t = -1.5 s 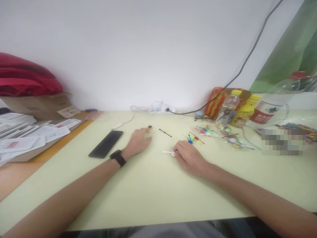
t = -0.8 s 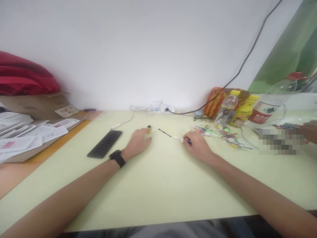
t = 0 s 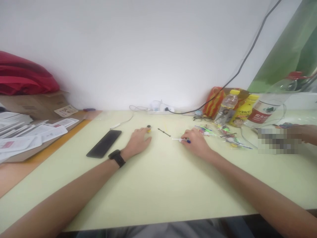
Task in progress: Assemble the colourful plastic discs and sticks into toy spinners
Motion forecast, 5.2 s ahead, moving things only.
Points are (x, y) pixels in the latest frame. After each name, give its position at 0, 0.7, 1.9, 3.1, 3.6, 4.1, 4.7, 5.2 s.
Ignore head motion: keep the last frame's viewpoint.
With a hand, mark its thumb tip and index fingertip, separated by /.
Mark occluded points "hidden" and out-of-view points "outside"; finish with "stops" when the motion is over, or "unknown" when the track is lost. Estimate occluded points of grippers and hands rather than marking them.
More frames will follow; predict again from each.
yellow spinner disc: (148, 131) (158, 141) (167, 151) (169, 152) stops
yellow pointer stick: (166, 129) (166, 129) (171, 121) (166, 151) (168, 151) stops
left hand: (150, 137)/(151, 130) (157, 143)/(160, 135) (167, 154)/(170, 152) (168, 155)/(171, 153) (168, 156)/(171, 151) (170, 159)/(171, 156) (162, 145)/(168, 141) (157, 142)/(160, 136)
right hand: (182, 141)/(181, 142) (182, 141)/(182, 140) (172, 123)/(170, 124) (173, 151)/(172, 148) (175, 154)/(172, 149) (174, 153)/(173, 150) (180, 138)/(179, 145) (181, 137)/(183, 144)

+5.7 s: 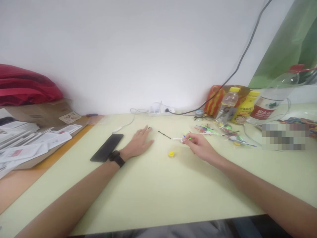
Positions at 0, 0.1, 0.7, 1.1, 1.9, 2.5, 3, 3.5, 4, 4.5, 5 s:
yellow spinner disc: (171, 154) (171, 154) (171, 154) (171, 154) (171, 154) (171, 154) (171, 154) (171, 154) (171, 154) (170, 152) (180, 144)
yellow pointer stick: (171, 153) (171, 153) (171, 153) (171, 153) (171, 153) (171, 153) (171, 153) (171, 153) (170, 156) (168, 152) (177, 144)
black spinner disc: (150, 128) (150, 128) (159, 139) stops
black pointer stick: (164, 135) (164, 135) (164, 135) (166, 136) (158, 135) (157, 136) (156, 132) (159, 136) (159, 136) stops
left hand: (153, 141)/(153, 129) (153, 142)/(153, 129) (157, 141)/(161, 134) (161, 141)/(165, 132) (161, 141)/(162, 136) (156, 137)/(157, 138) (155, 135)/(157, 133) (158, 137)/(160, 137) (159, 138)/(160, 138) stops
right hand: (182, 139)/(184, 146) (182, 139)/(185, 146) (181, 142)/(184, 148) (179, 144)/(182, 150) (180, 146)/(182, 151) (179, 146)/(182, 152) (179, 147)/(182, 152) (179, 152)/(177, 154) (176, 160)/(169, 153) (175, 168)/(169, 158) (182, 153)/(183, 153)

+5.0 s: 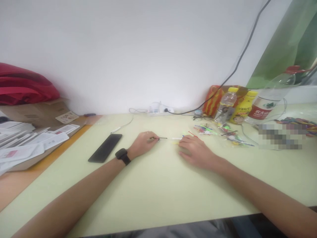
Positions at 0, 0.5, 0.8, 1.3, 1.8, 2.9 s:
yellow spinner disc: (179, 144) (183, 142) (186, 141) stops
yellow pointer stick: (176, 144) (182, 142) (185, 141) stops
black spinner disc: (158, 139) (170, 153) stops
black pointer stick: (158, 138) (170, 151) (171, 152) stops
left hand: (157, 139)/(159, 140) (170, 153)/(174, 154) (172, 155)/(174, 156) (173, 159)/(171, 159) (169, 147)/(171, 142) (161, 142)/(156, 147)
right hand: (181, 153)/(182, 153) (179, 152)/(175, 150) (179, 154)/(175, 157) (179, 154)/(176, 157) (179, 145)/(178, 147) (189, 136)/(189, 139)

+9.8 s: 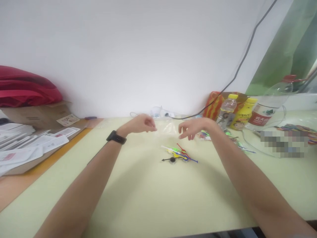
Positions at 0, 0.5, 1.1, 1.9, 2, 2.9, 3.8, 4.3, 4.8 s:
clear plastic bag: (167, 129) (166, 137) (167, 139) (166, 119) (167, 111) (161, 113) (158, 124) (159, 120) (160, 127)
left hand: (157, 131)/(154, 130) (160, 134)/(157, 136) (157, 135)/(156, 137) (152, 128)/(150, 131) (153, 126)/(155, 122) (154, 106)/(152, 107) (153, 128)/(172, 120) (156, 134)/(171, 121) (164, 139)/(178, 125)
right hand: (178, 142)/(181, 136) (174, 127)/(179, 128) (179, 128)/(182, 129) (184, 127)/(187, 128) (182, 119)/(185, 121) (175, 125)/(173, 118) (172, 117)/(174, 118) (171, 126)/(174, 124) (178, 146)/(160, 140)

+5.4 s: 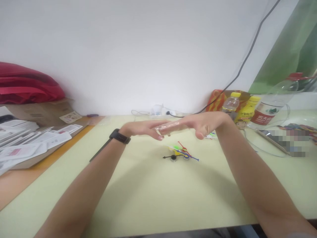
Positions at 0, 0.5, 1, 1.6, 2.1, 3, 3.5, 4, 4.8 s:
green plastic spinner: (177, 147) (177, 147) (175, 145) (181, 115) (174, 114) (173, 119) (169, 122) (155, 134) (152, 136)
red plastic spinner: (184, 149) (184, 149) (184, 149) (184, 149) (184, 149) (184, 149) (184, 149) (184, 149) (183, 123)
clear plastic bag: (167, 126) (163, 123) (160, 122) (161, 125) (163, 122) (164, 123) (163, 123) (162, 122) (161, 127)
left hand: (163, 141)/(177, 128) (151, 133)/(158, 126) (150, 131)/(151, 127) (154, 135)/(159, 129) (159, 135)/(165, 130) (159, 132)/(166, 129) (160, 129)/(166, 129) (160, 129)/(166, 129) (159, 130)/(164, 132)
right hand: (197, 143)/(165, 137) (180, 123)/(179, 125) (172, 144)/(168, 143) (181, 109)/(182, 108) (177, 110)/(178, 109) (177, 115)/(176, 113) (174, 115)/(174, 114) (176, 112)/(176, 116) (184, 118)/(184, 115)

